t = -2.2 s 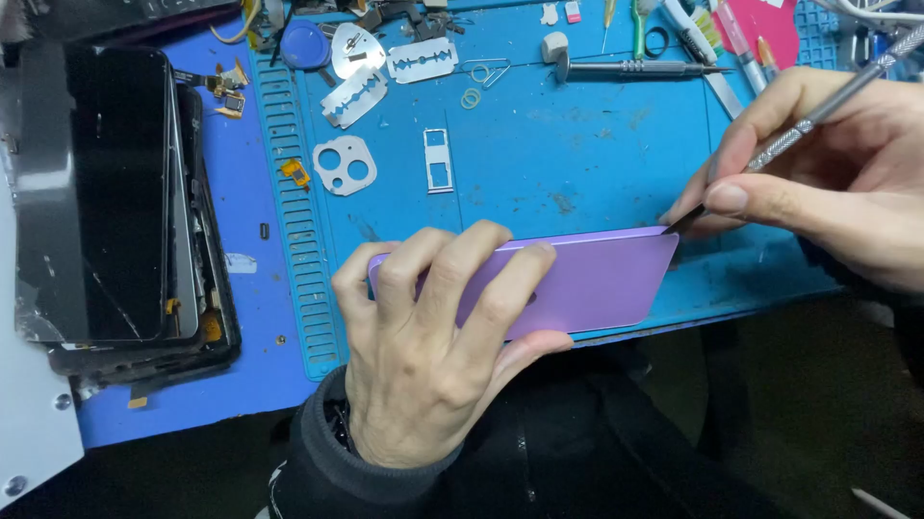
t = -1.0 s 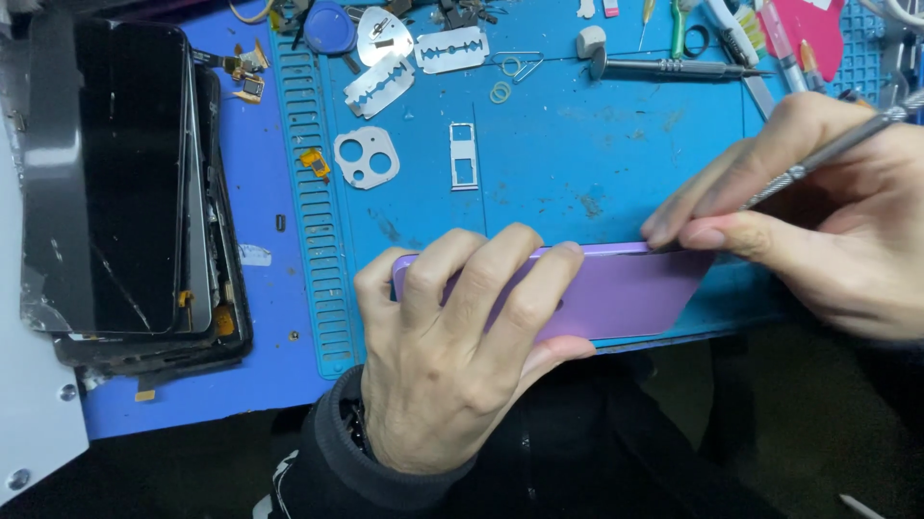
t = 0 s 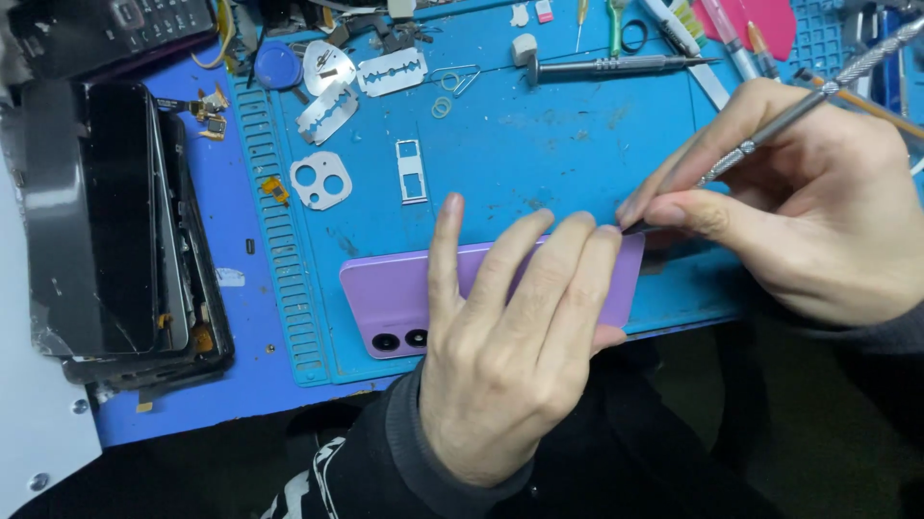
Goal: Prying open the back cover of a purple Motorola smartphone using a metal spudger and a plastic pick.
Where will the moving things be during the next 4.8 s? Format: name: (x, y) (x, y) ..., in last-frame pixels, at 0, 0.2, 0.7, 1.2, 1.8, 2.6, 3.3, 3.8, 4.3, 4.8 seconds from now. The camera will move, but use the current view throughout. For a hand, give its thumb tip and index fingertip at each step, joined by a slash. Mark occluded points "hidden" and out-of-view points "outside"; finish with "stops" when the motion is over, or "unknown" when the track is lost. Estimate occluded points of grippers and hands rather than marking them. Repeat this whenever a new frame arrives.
purple Motorola smartphone: (491, 293) (493, 292) (491, 287) (496, 288) (496, 290) (508, 287) (506, 285) (509, 281) (508, 285) (514, 290)
metal spudger: (780, 123) (782, 122) (787, 132) (796, 135) (796, 141) (778, 182) (784, 146) (841, 196) (799, 190) (796, 205)
left hand: (613, 329)/(608, 225) (620, 333)/(613, 219) (618, 325)/(609, 221) (616, 326)/(610, 226) (616, 327)/(608, 227) (628, 327)/(604, 228) (620, 320)/(611, 234) (620, 320)/(614, 240) (616, 325)/(618, 244) (629, 336)/(644, 220)
right hand: (665, 200)/(682, 180) (666, 201)/(680, 179) (678, 190)/(704, 172) (689, 193)/(717, 171) (676, 194)/(704, 177) (697, 216)/(710, 206) (671, 206)/(691, 185) (739, 222)/(760, 213) (683, 236)/(706, 219) (681, 239)/(704, 226)

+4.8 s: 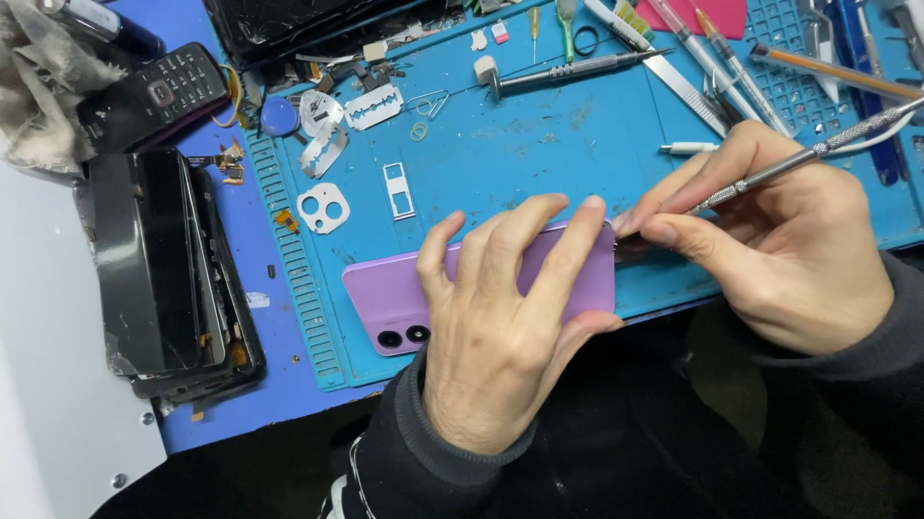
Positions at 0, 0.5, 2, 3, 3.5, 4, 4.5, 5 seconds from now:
purple Motorola smartphone: (481, 288) (477, 282) (479, 273) (485, 282) (479, 275) (478, 270) stops
metal spudger: (777, 170) (773, 158) (808, 183) (603, 206) (637, 202) (735, 192) (783, 180) (687, 178)
left hand: (609, 326)/(593, 206) (609, 317)/(595, 224) (613, 309)/(594, 218) (614, 312)/(595, 216) (611, 305)/(597, 219) stops
right hand: (662, 222)/(683, 204) (655, 220)/(686, 193) (701, 239)/(724, 223) (615, 254)/(623, 239) (617, 246)/(625, 253) (696, 238)/(689, 241) (718, 223)/(710, 206) (672, 218)/(654, 190)

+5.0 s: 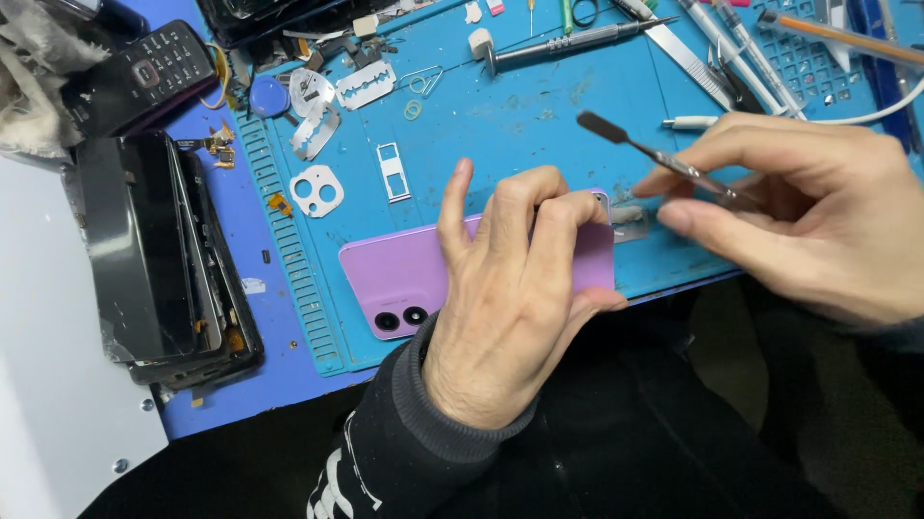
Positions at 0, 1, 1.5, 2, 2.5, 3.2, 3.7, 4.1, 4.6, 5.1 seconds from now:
purple Motorola smartphone: (478, 265) (476, 273) (474, 271) (476, 271) (480, 270) (480, 267) (477, 269) (465, 259) (387, 202) (333, 218)
metal spudger: (693, 173) (788, 75) (716, 158) (830, 116) (805, 134) (779, 168) (761, 155) (752, 128) outside outside
left hand: (615, 304)/(597, 204) (617, 310)/(599, 212) (596, 293)/(610, 192) (587, 275)/(599, 205) (576, 260)/(585, 221) (611, 302)/(587, 204) (617, 303)/(593, 214) (600, 277)/(593, 218) (522, 170)/(347, 151) (459, 195)/(265, 130)
right hand: (678, 215)/(659, 185) (723, 141)/(726, 149) (684, 184)/(699, 158) (822, 107)/(809, 117) (737, 167)/(786, 118) (702, 181)/(746, 153) (671, 204)/(703, 172) (672, 179)/(695, 153) outside outside

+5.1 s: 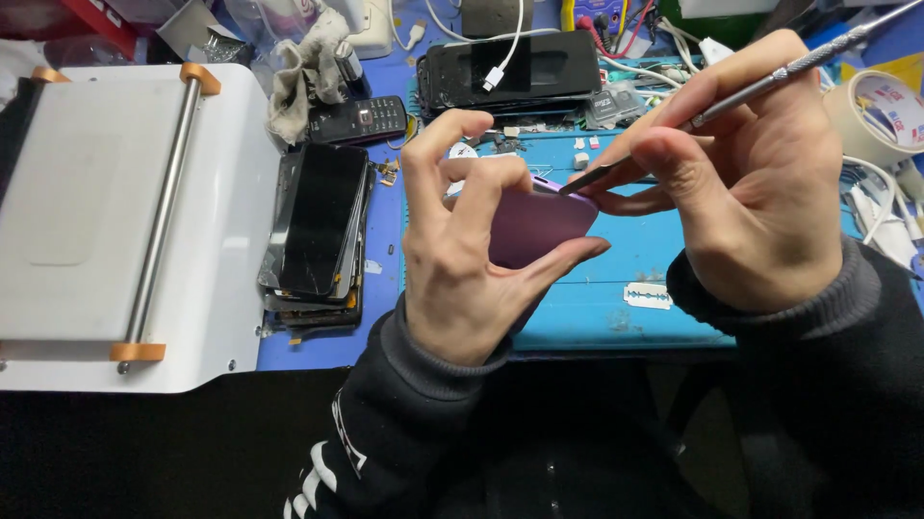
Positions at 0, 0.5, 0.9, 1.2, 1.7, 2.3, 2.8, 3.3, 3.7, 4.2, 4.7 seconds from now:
purple Motorola smartphone: (528, 234) (545, 229) (535, 228) (537, 225) (535, 224) (521, 221) (519, 218) (525, 228) (508, 227) stops
metal spudger: (739, 98) (697, 91) (733, 87) (705, 83) (709, 90) (707, 98) (732, 108) (708, 107) (707, 117) (658, 166) (599, 197)
left hand: (602, 243)/(529, 175) (598, 216)/(538, 187) (617, 211)/(540, 198) (612, 202)/(538, 190) (609, 204)/(532, 193) (593, 198)/(517, 189) (599, 206)/(520, 183) (572, 244)/(541, 181) (564, 214)/(507, 199) (564, 224)/(504, 190) (572, 230)/(511, 192)
right hand: (656, 127)/(694, 98) (626, 135)/(664, 96) (662, 119)/(701, 74) (631, 134)/(668, 86) (634, 136)/(660, 100) (622, 137)/(658, 98) (658, 111)/(692, 105) (628, 135)/(661, 108) (633, 139)/(673, 115) (626, 185)/(600, 162) (580, 187)/(552, 178)

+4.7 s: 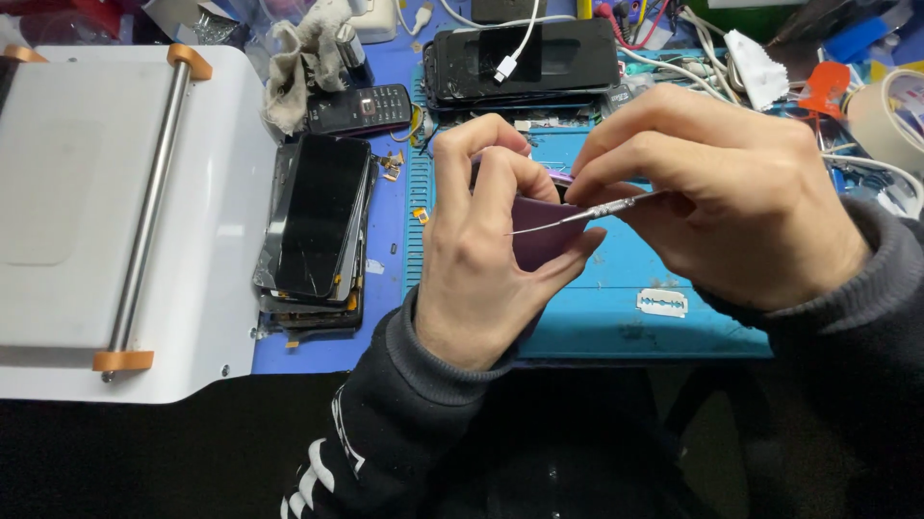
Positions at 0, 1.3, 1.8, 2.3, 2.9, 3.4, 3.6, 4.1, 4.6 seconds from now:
purple Motorola smartphone: (534, 234) (530, 238) (524, 245) (552, 242) (526, 246) (537, 255) (536, 253) (551, 254) (546, 253)
metal spudger: (635, 200) (768, 187) (684, 218) (791, 200) (719, 151) (711, 195) (717, 188) (748, 195) (734, 195)
left hand: (598, 234)/(539, 190) (593, 252)/(526, 182) (563, 252)/(533, 179) (598, 213)/(504, 208) (575, 259)/(464, 212) (585, 267)/(485, 216) (588, 267)/(483, 219) (600, 273)/(505, 226) (590, 261)/(497, 227)
right hand: (612, 189)/(588, 178) (698, 193)/(684, 166) (672, 234)/(656, 207) (759, 192)/(781, 170) (625, 169)/(667, 153) (618, 177)/(670, 174) (608, 179)/(663, 174) (641, 187)/(691, 183) (614, 196)/(669, 199)

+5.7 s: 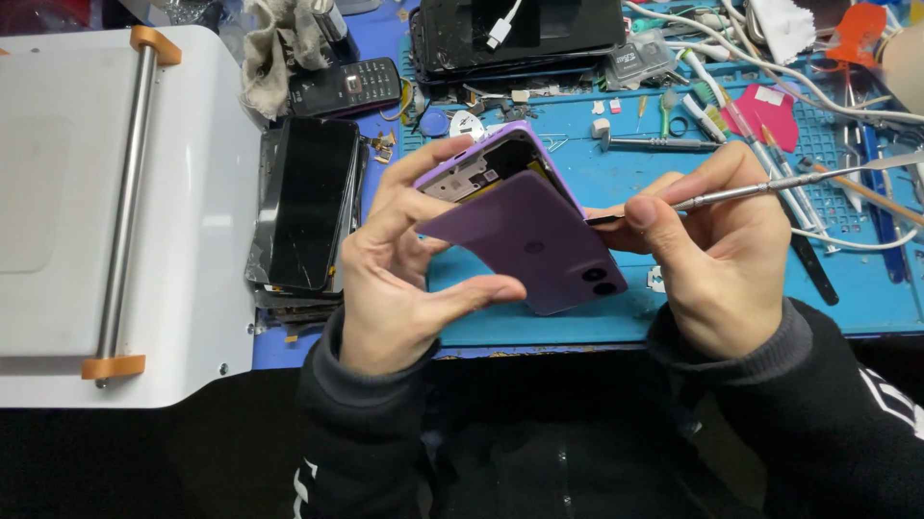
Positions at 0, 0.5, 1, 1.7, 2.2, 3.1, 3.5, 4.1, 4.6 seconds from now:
purple Motorola smartphone: (523, 231) (521, 228) (523, 224) (519, 224) (516, 218) (527, 209) (559, 221) (591, 253) (598, 252)
metal spudger: (754, 189) (743, 191) (765, 207) (751, 204) (756, 222) (852, 191) (732, 204) (706, 231) (707, 228)
left hand: (518, 285)/(481, 223) (553, 260)/(517, 200) (549, 251)/(509, 199) (547, 248)/(511, 203) (545, 243)/(503, 196) (517, 222)/(500, 208) (550, 230)/(537, 215) (555, 243)/(538, 227) (551, 261)/(541, 195)
right hand: (640, 202)/(676, 201) (632, 205)/(668, 192) (662, 214)/(709, 200) (655, 220)/(693, 207) (667, 235)/(700, 224) (837, 172)/(805, 177) (708, 225)/(665, 227) (653, 267)/(664, 246) (653, 264)/(666, 245)

